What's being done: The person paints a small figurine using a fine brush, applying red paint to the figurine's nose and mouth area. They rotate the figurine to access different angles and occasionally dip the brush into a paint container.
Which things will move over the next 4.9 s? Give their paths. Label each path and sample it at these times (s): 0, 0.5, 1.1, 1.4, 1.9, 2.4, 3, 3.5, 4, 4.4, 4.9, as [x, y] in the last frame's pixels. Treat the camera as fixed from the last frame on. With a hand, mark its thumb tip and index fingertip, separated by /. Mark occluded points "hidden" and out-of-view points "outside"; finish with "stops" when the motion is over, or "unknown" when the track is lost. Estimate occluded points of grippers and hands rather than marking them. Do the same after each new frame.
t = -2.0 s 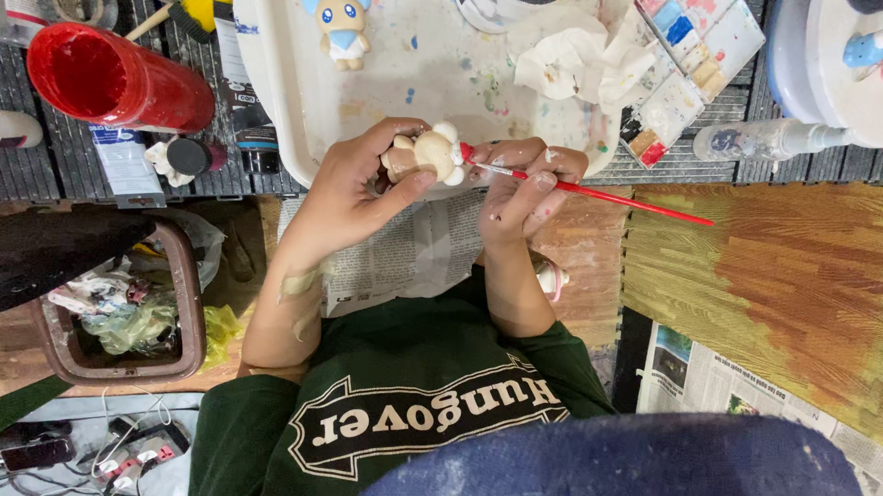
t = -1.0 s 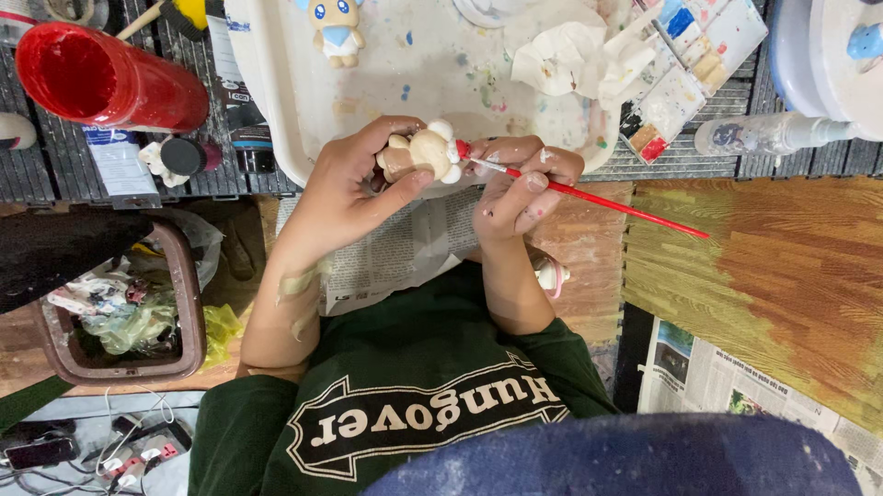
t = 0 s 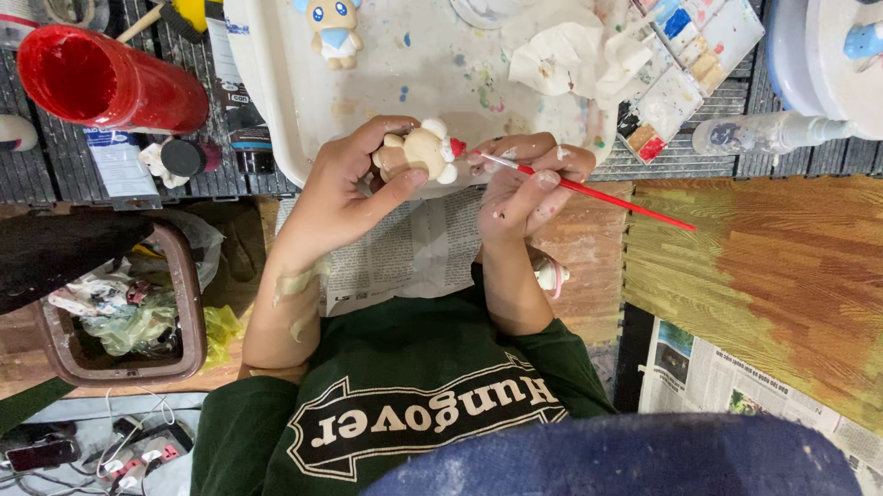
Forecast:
beige bear figurine with red top: [418, 153] [423, 157] [424, 157] [423, 155] [422, 155] [421, 154] [421, 154] [437, 152] [431, 164] [431, 173] [433, 175]
fine red paintbrush: [582, 190] [575, 202] [575, 202] [578, 199] [579, 202] [578, 202] [577, 199] [592, 185] [606, 183] [609, 171] [613, 167]
left hand: [423, 176]/[418, 131] [427, 181]/[422, 134] [428, 180]/[421, 134] [427, 179]/[422, 134] [428, 178]/[420, 132] [427, 179]/[419, 131] [427, 178]/[420, 131] [430, 166]/[432, 129] [412, 164]/[421, 154] [410, 167]/[412, 159] [412, 165]/[408, 161]
right hand: [547, 174]/[548, 155] [529, 178]/[528, 166] [534, 178]/[528, 162] [537, 177]/[528, 161] [536, 179]/[528, 160] [535, 181]/[525, 165] [547, 171]/[548, 156] [554, 154]/[552, 145] [530, 173]/[520, 160] [526, 167]/[513, 158] [532, 166]/[516, 159]

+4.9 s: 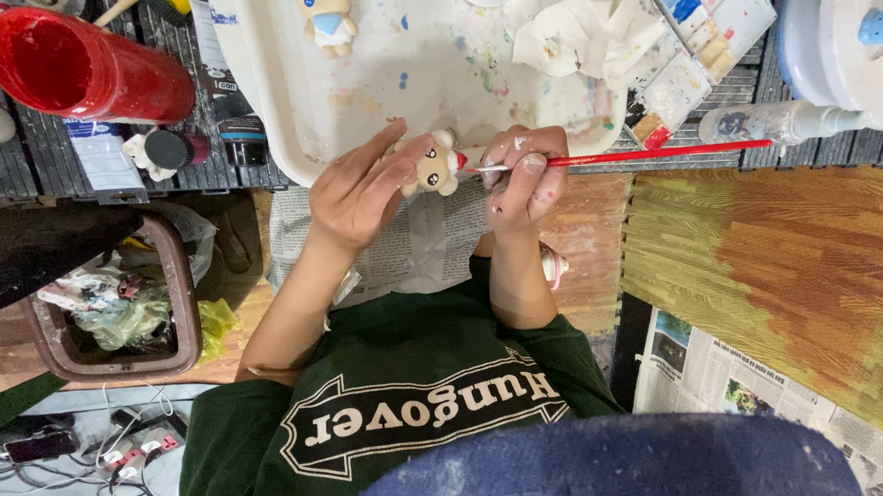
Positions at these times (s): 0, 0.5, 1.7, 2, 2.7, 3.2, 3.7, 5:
fine red paintbrush: [617, 157] [613, 150] [621, 145] [615, 148] [617, 141] [617, 134] [608, 172] [611, 154]
right hand: [533, 156]/[516, 148] [521, 150]/[510, 146] [527, 146]/[513, 141] [515, 147]/[504, 143] [515, 141]/[507, 138] [517, 133]/[506, 135] [521, 151]/[508, 142] [512, 149]/[498, 148]

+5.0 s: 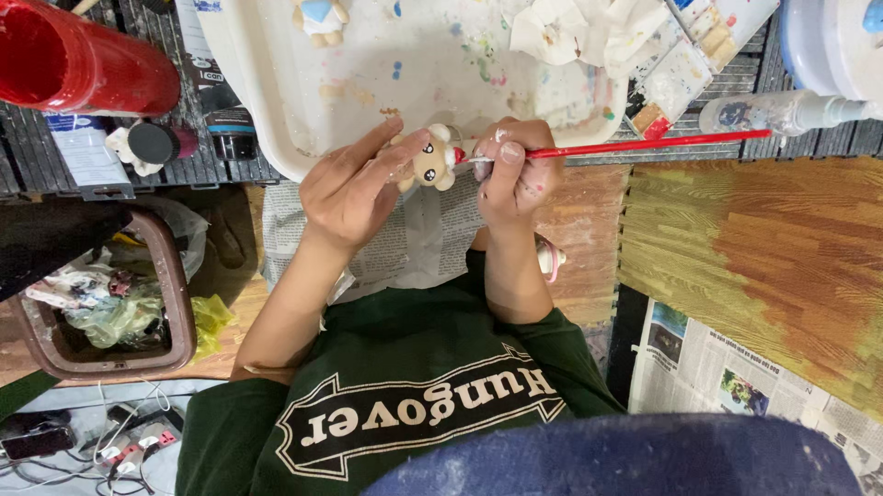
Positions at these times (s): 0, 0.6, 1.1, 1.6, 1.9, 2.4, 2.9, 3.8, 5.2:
fine red paintbrush: [613, 147] [618, 146] [612, 164] [613, 161] [613, 159] [618, 149] [605, 180] [714, 188] [556, 212]
right hand: [510, 142]/[497, 141] [523, 134]/[507, 133] [519, 147]/[499, 140] [516, 146]/[495, 145] [519, 147]/[495, 147] [521, 152]/[505, 160] [532, 148]/[521, 138] [693, 156]/[692, 156] [514, 189]/[523, 174]

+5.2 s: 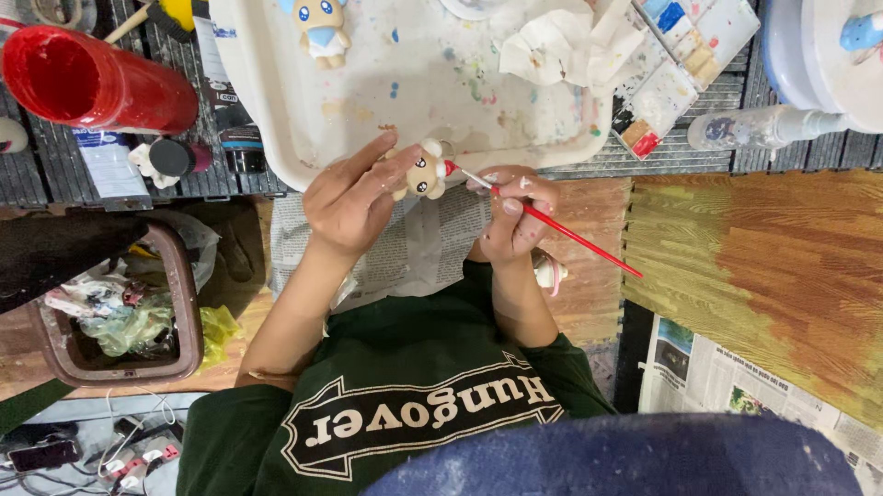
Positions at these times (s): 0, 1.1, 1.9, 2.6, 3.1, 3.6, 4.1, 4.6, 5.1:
beige bear figurine with red top: [419, 172] [419, 173] [417, 171] [418, 173] [417, 173] [419, 175] [418, 180] [416, 175] [408, 157]
fine red paintbrush: [548, 220] [546, 225] [543, 229] [543, 229] [542, 232] [551, 223] [551, 223] [517, 204] [501, 222]
left hand: [404, 161]/[397, 153] [403, 161]/[395, 153] [403, 161]/[398, 153] [392, 159]/[399, 152] [400, 160]/[396, 153] [397, 160]/[401, 156] [404, 165]/[376, 176] [395, 161]/[393, 147] [388, 153]/[338, 115]
right hand: [508, 199]/[516, 184] [507, 204]/[507, 191] [505, 206]/[506, 194] [505, 206]/[506, 194] [502, 205]/[504, 195] [520, 205]/[523, 191] [512, 200]/[510, 191] [491, 180]/[501, 168] [458, 194]/[497, 177]

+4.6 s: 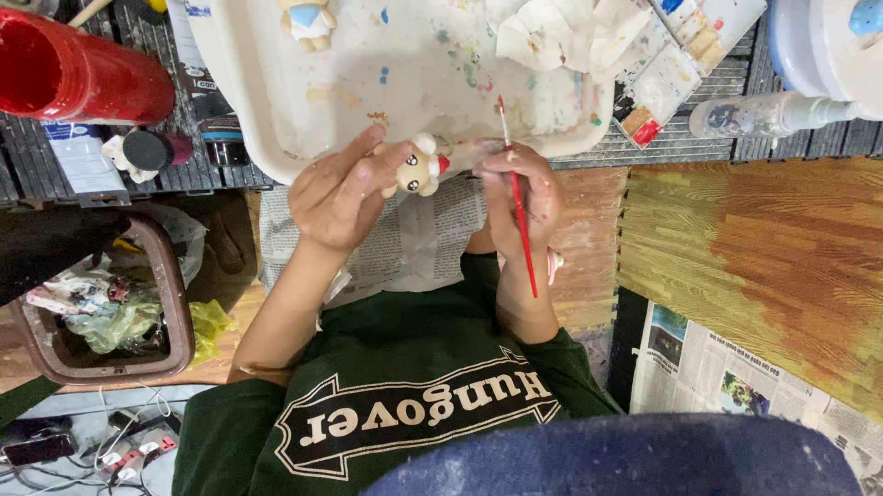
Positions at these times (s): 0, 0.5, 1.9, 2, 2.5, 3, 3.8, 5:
beige bear figurine with red top: [413, 168] [404, 149] [413, 148] [411, 148] [404, 160] [379, 139] [395, 152] [393, 155]
fine red paintbrush: [517, 197] [500, 216] [481, 185] [478, 188] [475, 199] [580, 201] [581, 109] [585, 113]
left hand: [390, 152]/[388, 139] [383, 144]/[327, 105] [378, 180]/[345, 75] [397, 189]/[358, 72] [402, 182]/[374, 80] [373, 159]/[361, 95] [386, 169]/[379, 123] [386, 168]/[377, 126]
right hand: [491, 172]/[501, 159] [456, 187]/[497, 169] [413, 168]/[476, 173] [413, 166]/[472, 181] [411, 171]/[471, 192] [536, 161]/[530, 154] [518, 123]/[500, 125] [523, 121]/[504, 124]

